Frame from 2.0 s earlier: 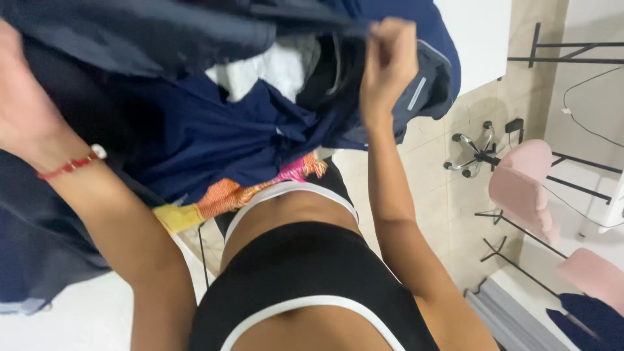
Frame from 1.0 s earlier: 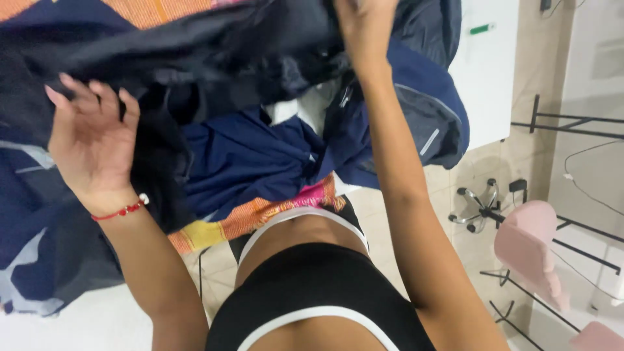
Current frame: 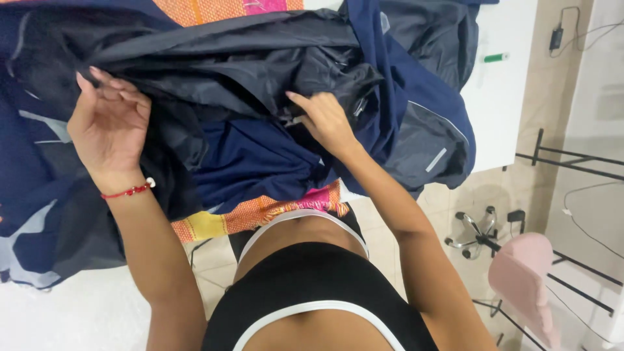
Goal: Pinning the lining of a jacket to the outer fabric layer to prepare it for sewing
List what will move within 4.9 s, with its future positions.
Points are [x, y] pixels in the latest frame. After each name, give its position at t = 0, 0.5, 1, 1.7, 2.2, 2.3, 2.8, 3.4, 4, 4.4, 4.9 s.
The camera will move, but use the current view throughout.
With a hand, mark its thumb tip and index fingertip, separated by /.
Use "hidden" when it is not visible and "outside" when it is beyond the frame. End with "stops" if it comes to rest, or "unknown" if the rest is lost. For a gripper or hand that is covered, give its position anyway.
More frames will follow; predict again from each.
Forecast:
navy jacket with dark lining: [234, 112] [217, 132] [201, 158] [192, 183] [218, 173] [221, 167] [219, 164] [238, 147] [256, 144] [263, 149] [256, 153]
left hand: [83, 88]/[87, 78] [134, 154]/[130, 159] [184, 191]/[187, 185] [193, 219]/[173, 213] [178, 241]/[192, 224] [181, 237]/[195, 226] [256, 185]/[271, 181] [272, 186]/[284, 178] [294, 177]/[300, 165] [272, 185]/[273, 184] [250, 198]/[259, 198]
right hand: [297, 118]/[292, 102] [372, 142]/[375, 146] [203, 195]/[196, 177] [219, 208]/[212, 207] [304, 215]/[310, 213] [312, 195]/[303, 196] [271, 191]/[279, 175] [282, 196]/[281, 193] [298, 208]/[298, 200] [277, 214]/[277, 212] [268, 206]/[272, 203]

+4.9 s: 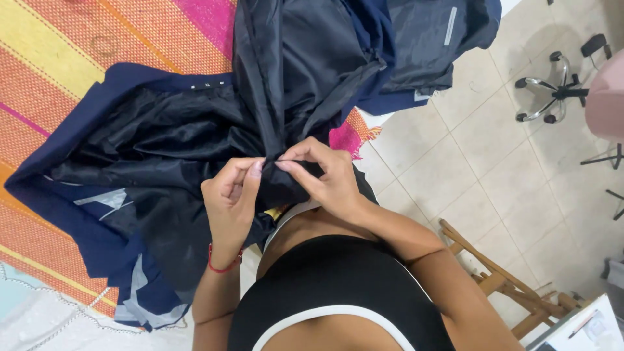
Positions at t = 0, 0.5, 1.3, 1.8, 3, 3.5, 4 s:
navy jacket with dark lining: [239, 122] [236, 124] [206, 122] [202, 123] [204, 128] [204, 129] [213, 127]
left hand: [261, 167]/[270, 163] [266, 173]/[261, 171] [237, 158]/[234, 155] [245, 166]/[245, 165] [235, 163]/[233, 161] [231, 168]/[228, 167] [239, 179]/[235, 178]
right hand: [281, 165]/[283, 160] [279, 175]/[276, 145] [241, 162]/[242, 156] outside [189, 34]/[189, 44] [186, 93]/[184, 90] [255, 177]/[247, 175]

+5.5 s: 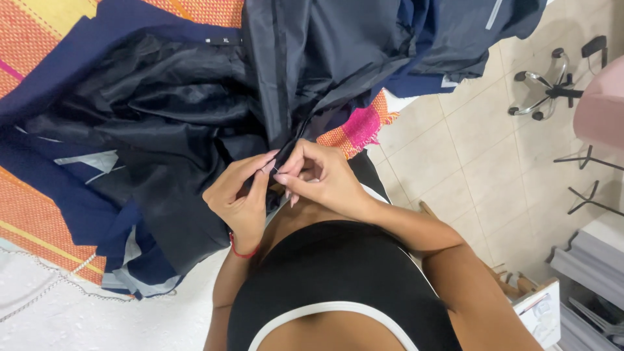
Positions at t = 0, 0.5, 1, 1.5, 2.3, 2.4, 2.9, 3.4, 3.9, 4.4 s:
left hand: [271, 157]/[273, 160] [277, 161]/[280, 163] [273, 155]/[270, 154] [265, 158]/[268, 159] [250, 165]/[255, 164] [249, 165]/[254, 164] [247, 167]/[253, 165] [275, 169]/[259, 147] [276, 149]/[277, 146] [280, 156]/[277, 155]
right hand: [278, 180]/[280, 174] [278, 173]/[283, 169] [276, 173]/[278, 169] [295, 171]/[307, 162] [300, 153]/[302, 150] [298, 150]/[299, 148] [293, 153]/[287, 134] [294, 151]/[294, 152] [286, 145]/[287, 144] outside

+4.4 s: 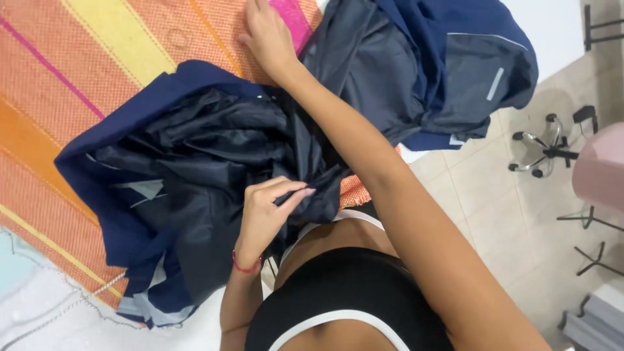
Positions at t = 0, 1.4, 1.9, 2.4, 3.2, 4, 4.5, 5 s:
navy jacket with dark lining: [283, 137] [298, 139] [291, 139] [290, 136] [302, 138] [312, 140] [322, 141] [319, 142]
left hand: [312, 190]/[309, 189] [325, 191]/[325, 191] [324, 194]/[332, 192] [319, 192]/[315, 191] [312, 193]/[318, 194] [321, 204]/[331, 203] [315, 200]/[324, 198] [315, 201]/[325, 200]
right hand: [241, 37]/[250, 14] [325, 204]/[329, 203] [322, 200]/[325, 199] [324, 204]/[326, 202] [349, 193]/[359, 186] [352, 194]/[355, 167] [357, 203]/[357, 178] [351, 192]/[351, 186]

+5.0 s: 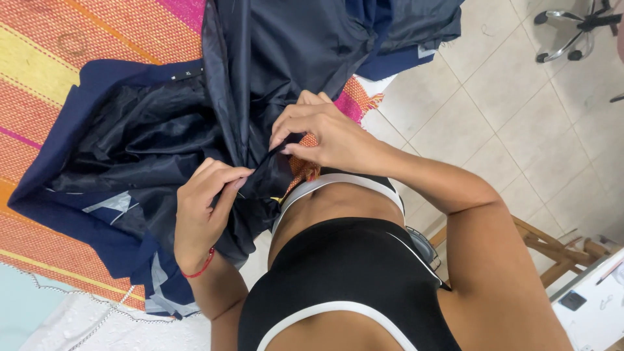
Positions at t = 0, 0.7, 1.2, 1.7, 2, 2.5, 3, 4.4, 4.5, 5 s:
navy jacket with dark lining: [219, 112] [220, 110] [219, 112] [220, 112] [218, 111] [227, 116] [234, 119] [231, 113] [227, 117] [222, 115]
left hand: [241, 175]/[253, 172] [271, 162]/[268, 156] [261, 161]/[259, 155] [254, 159]/[255, 159] [254, 160]/[257, 160] [259, 160]/[257, 158] [261, 159]/[259, 154] [261, 155]/[258, 148] stops
right hand: [279, 154]/[274, 148] [280, 154]/[275, 152] [273, 141]/[275, 139] [266, 144]/[269, 137] [258, 165]/[261, 149] [208, 72]/[218, 75] outside outside outside [276, 168]/[280, 167]

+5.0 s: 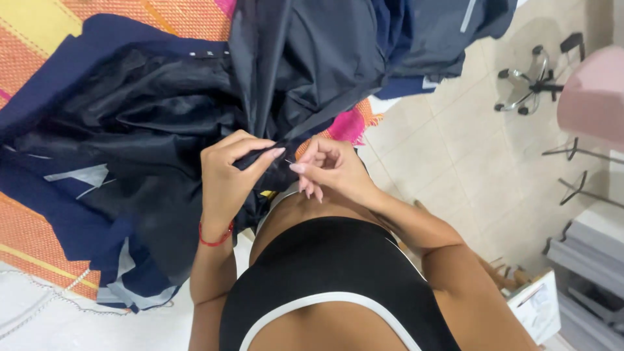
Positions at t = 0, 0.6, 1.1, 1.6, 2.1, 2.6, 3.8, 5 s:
navy jacket with dark lining: [229, 102] [225, 102] [224, 106] [226, 110] [226, 110] [226, 110] [217, 100] [220, 98]
metal sewing pin: [288, 162] [297, 163] [299, 164] [364, 155] [401, 175] hidden [283, 159] [285, 161]
left hand: [279, 150]/[277, 145] [286, 149]/[289, 136] [292, 158]/[295, 157] [216, 254]/[220, 262] [279, 273]/[259, 264] [261, 203]/[248, 194] [280, 159]/[280, 156] [283, 163]/[280, 161]
right hand: [295, 168]/[298, 168] [303, 168]/[305, 164] [304, 166]/[303, 166] [365, 165]/[365, 163] [407, 170]/[408, 169] [347, 192]/[351, 191] [289, 167]/[290, 168] [291, 166]/[290, 164]

